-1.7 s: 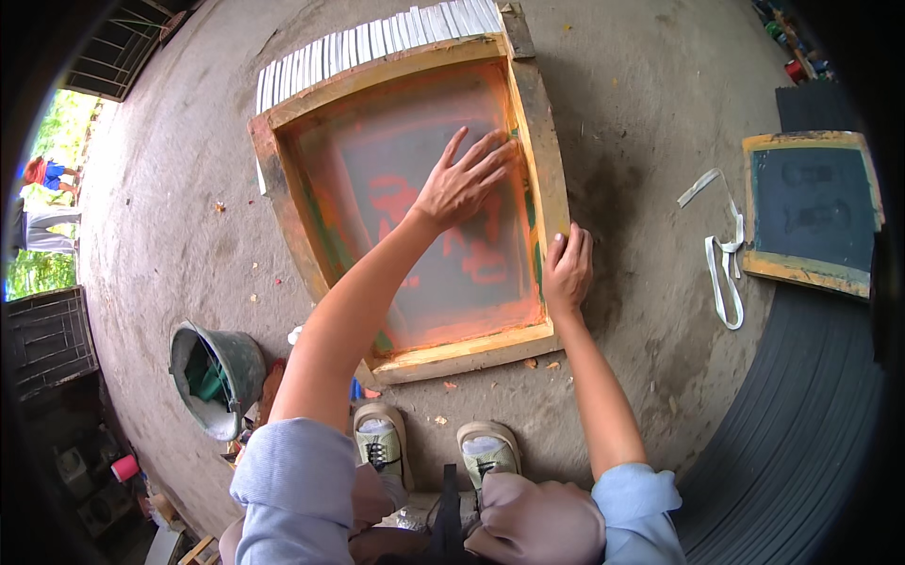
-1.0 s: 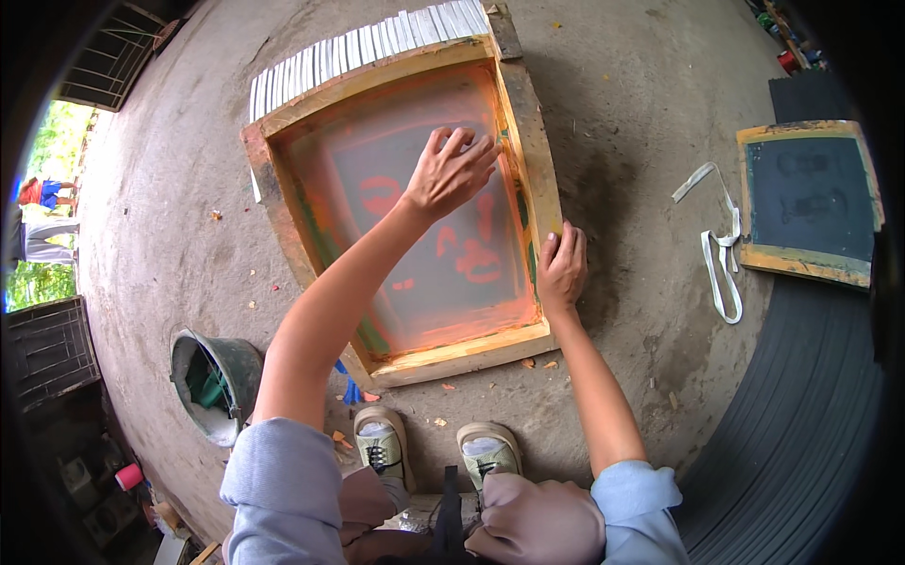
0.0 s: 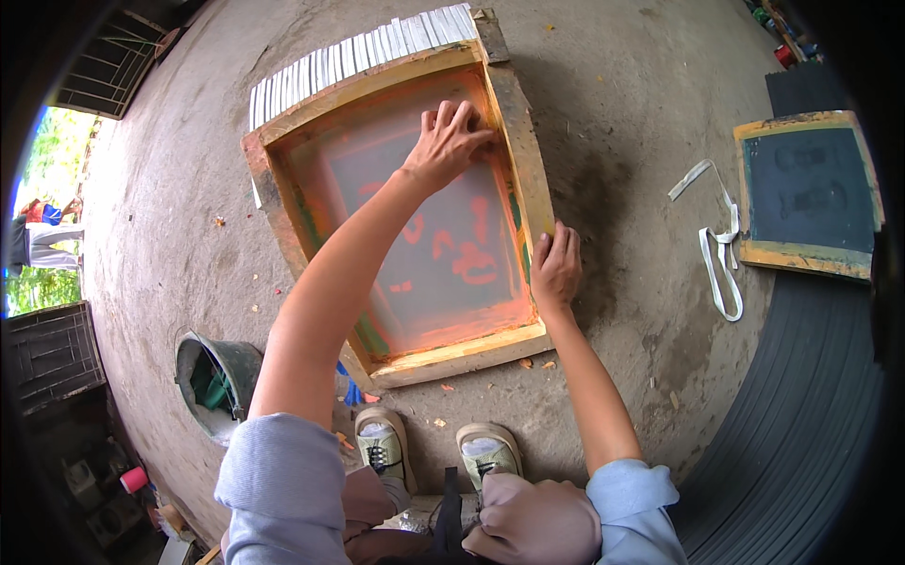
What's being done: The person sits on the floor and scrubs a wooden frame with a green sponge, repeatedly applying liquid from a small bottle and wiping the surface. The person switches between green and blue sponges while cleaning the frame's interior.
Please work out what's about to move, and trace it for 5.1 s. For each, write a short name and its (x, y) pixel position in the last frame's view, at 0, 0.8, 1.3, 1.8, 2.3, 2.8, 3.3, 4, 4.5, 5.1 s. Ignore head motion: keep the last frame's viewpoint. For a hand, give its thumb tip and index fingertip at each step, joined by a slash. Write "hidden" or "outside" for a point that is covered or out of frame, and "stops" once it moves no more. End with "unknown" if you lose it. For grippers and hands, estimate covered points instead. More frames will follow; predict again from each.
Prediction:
left hand: (478, 151)/(491, 136) (479, 151)/(490, 136) (487, 158)/(491, 146) (486, 155)/(494, 140) (482, 156)/(495, 140) (480, 162)/(486, 145) (486, 157)/(486, 143) (398, 260)/(396, 254) (243, 400)/(242, 399) (255, 437)/(249, 435)
right hand: (544, 236)/(555, 223) (543, 236)/(554, 223) (543, 235)/(554, 222) (542, 236)/(553, 222) (541, 235)/(552, 222) (540, 236)/(551, 222) (540, 235)/(551, 222) (545, 227)/(555, 218) (482, 209)/(475, 179) (260, 392)/(261, 377)

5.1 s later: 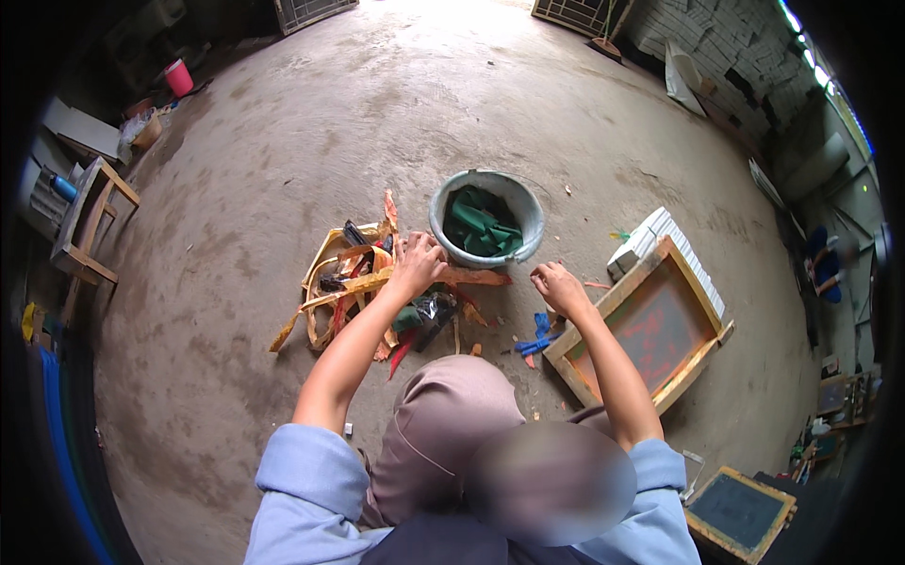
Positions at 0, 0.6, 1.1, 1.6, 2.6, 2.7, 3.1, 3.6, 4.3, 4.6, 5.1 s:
small dark green scrubbing cloth: hidden (493, 238) (520, 222) (585, 236) (596, 325) (592, 328) (602, 342) (619, 352) (623, 343) (665, 304) (652, 302)
small white plastic bottle: (559, 305) (559, 305) (559, 305) (559, 305) (559, 305) (553, 305) (585, 304) (620, 340) (599, 300) (577, 283) (565, 288)
left hand: (444, 267)/(439, 258) (467, 241)/(467, 235) (522, 229)/(522, 212) (519, 242)/(512, 212) (551, 313)/(564, 289) (547, 317)/(560, 291) (585, 315)/(593, 295) (616, 349)/(619, 332) (603, 314)/(607, 297) (581, 292)/(584, 276) (567, 297)/(573, 280)
right hand: (532, 278)/(535, 274) (502, 241)/(507, 235) (529, 207)/(524, 210) (598, 235)/(596, 227) (607, 316)/(604, 312) (605, 318)/(601, 316) (619, 336)/(612, 329) (633, 348)/(629, 343) (637, 340)/(632, 335) (658, 310)/(669, 297) (629, 315)/(645, 299)

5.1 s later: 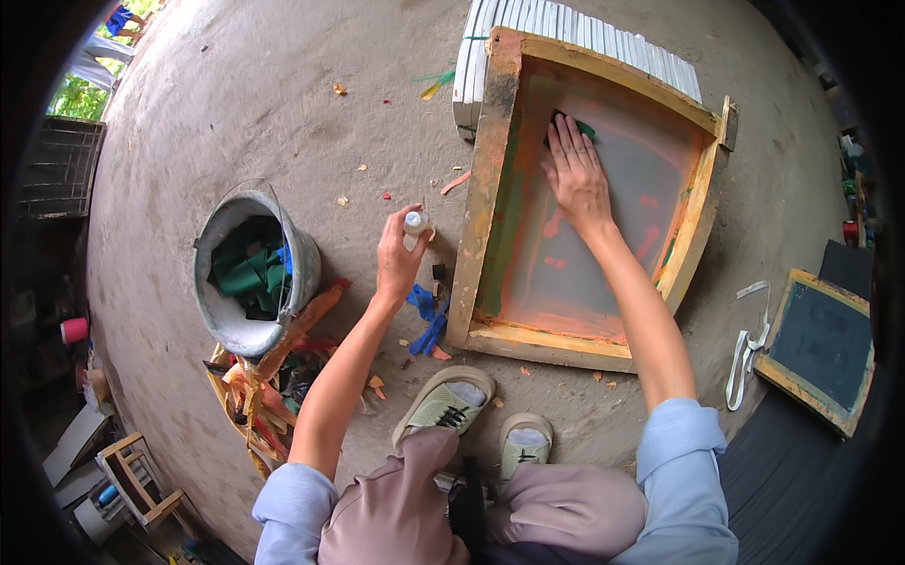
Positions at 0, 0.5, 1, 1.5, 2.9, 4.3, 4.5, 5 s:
small dark green scrubbing cloth: (571, 131) (566, 153) (551, 200) (536, 257) (537, 210) (548, 169) (549, 169) (571, 132)
wooden screen frame with orange-stained mesh: (590, 201) (590, 201) (590, 201) (595, 206) (585, 228) (592, 232) stops
left hand: (430, 231)/(418, 207) (421, 223)/(411, 199) (436, 223)/(417, 189) (494, 217)/(455, 169) (498, 244)/(457, 198) stops
right hand: (543, 182)/(550, 143) (539, 204)/(545, 161) (540, 240)/(537, 202) (532, 279)/(522, 244) (528, 246)/(525, 211) (542, 218)/(530, 193) (532, 204)/(532, 171) (549, 180)/(550, 143)

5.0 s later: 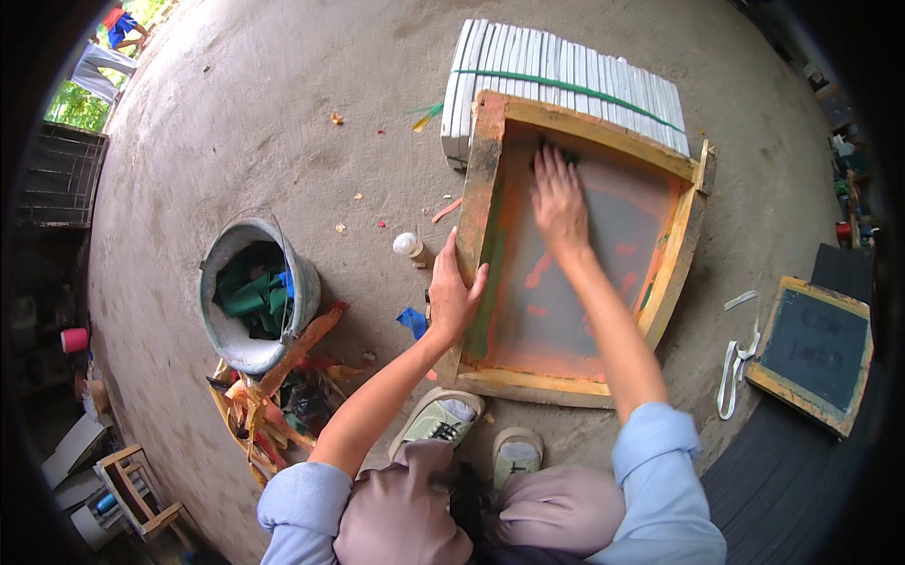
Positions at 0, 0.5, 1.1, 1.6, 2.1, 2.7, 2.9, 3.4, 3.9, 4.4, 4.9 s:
small dark green scrubbing cloth: (554, 158) (554, 157) (563, 178) (568, 150) (578, 172) (548, 184) (543, 239) (484, 223) (509, 300) (510, 280) (511, 264)
left hand: (484, 267)/(448, 229) (482, 272)/(448, 228) (474, 273)/(481, 232) (471, 277)/(479, 233) (479, 271)/(481, 230) (475, 265)/(459, 218) (466, 274)/(447, 229) (460, 291)/(444, 251) (461, 286)/(446, 246) (471, 288)/(466, 249) (423, 257)/(399, 221)
right hand: (534, 205)/(534, 170) (543, 201)/(538, 166) (546, 230)/(543, 195) (536, 206)/(547, 161) (551, 218)/(557, 181) (532, 214)/(535, 175) (526, 271)/(530, 233) (488, 253)/(488, 219) (506, 314)/(496, 289) (511, 306)/(498, 280) (527, 259)/(512, 248)

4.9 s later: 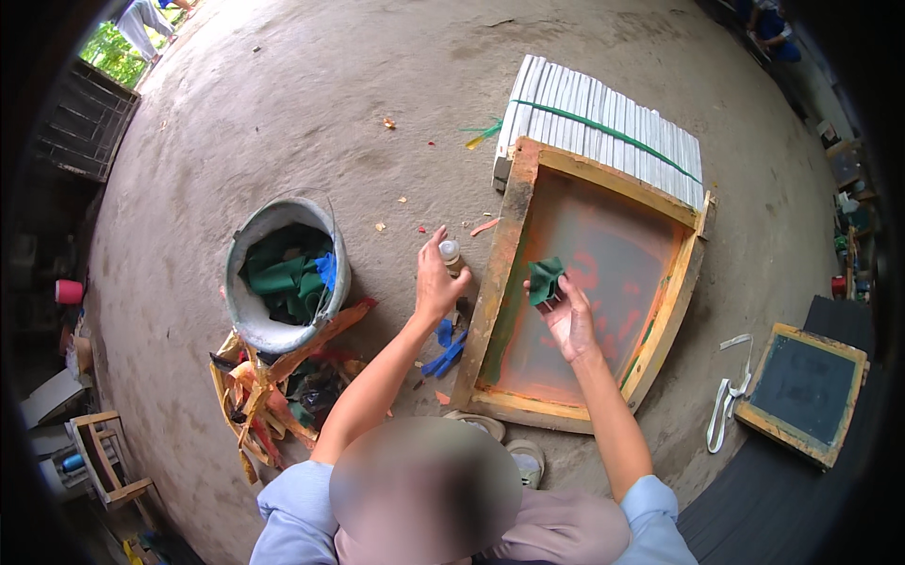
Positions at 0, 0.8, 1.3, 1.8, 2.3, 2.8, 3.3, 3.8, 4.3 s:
small dark green scrubbing cloth: (544, 281) (582, 293) (586, 292) (554, 271) (538, 270) (635, 239) (585, 219) (549, 207) (529, 222)
small white plastic bottle: (450, 257) (565, 289) (570, 291) (445, 242) (454, 257) (465, 252) stops
left hand: (459, 266)/(444, 229) (562, 305)/(561, 275) (561, 305)/(565, 280) (466, 247)/(452, 226) (463, 262)/(453, 232) (523, 243)/(526, 209) (508, 247)/(516, 209) (505, 251)/(518, 209) (498, 252)/(513, 211)
right hand: (560, 277)/(546, 267) (587, 291)/(580, 278) (593, 294)/(586, 281) (565, 273)/(558, 263) (554, 267)/(547, 259) (605, 249)/(627, 231) (580, 250)/(591, 223) (554, 239)/(559, 212) (535, 251)/(540, 220)

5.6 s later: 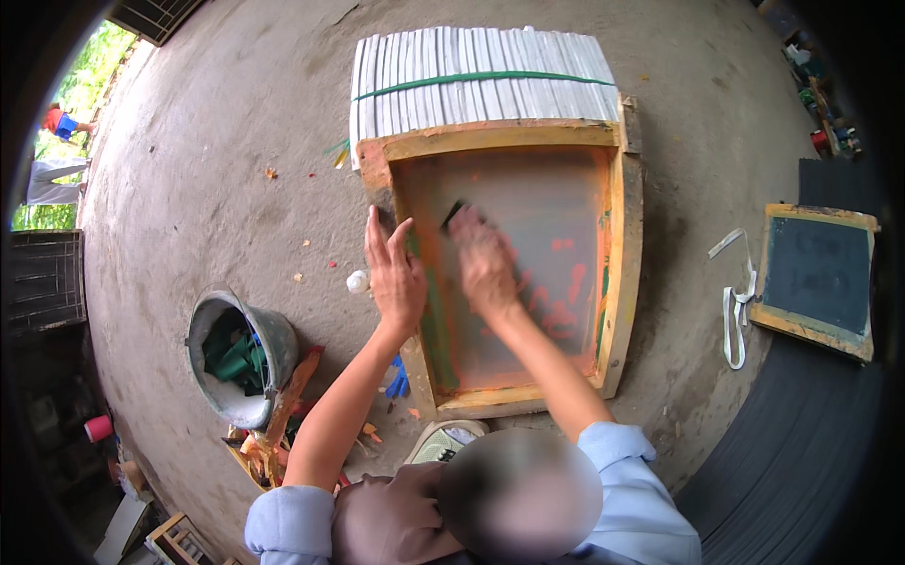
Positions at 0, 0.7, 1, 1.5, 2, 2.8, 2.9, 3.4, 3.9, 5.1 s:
small dark green scrubbing cloth: (460, 218) (584, 166) (583, 221) (583, 196) (587, 169) (583, 178) (581, 175) (577, 214) (567, 166) (558, 202)
left hand: (403, 259)/(404, 220) (400, 260)/(405, 223) (394, 260)/(399, 225) (397, 259)/(402, 225) (405, 256)/(409, 225) (400, 260)/(406, 227) (400, 260)/(406, 227) (396, 259)/(403, 227) (406, 258)/(410, 226) (429, 259)/(420, 232)
right hand: (479, 249)/(474, 215) (567, 203)/(581, 173) (567, 244)/(581, 211) (567, 223)/(583, 192) (552, 195)/(576, 168) (558, 214)/(581, 183) (558, 212)/(582, 183) (559, 227)/(578, 199) (528, 192)/(552, 168) (521, 251)/(518, 215)

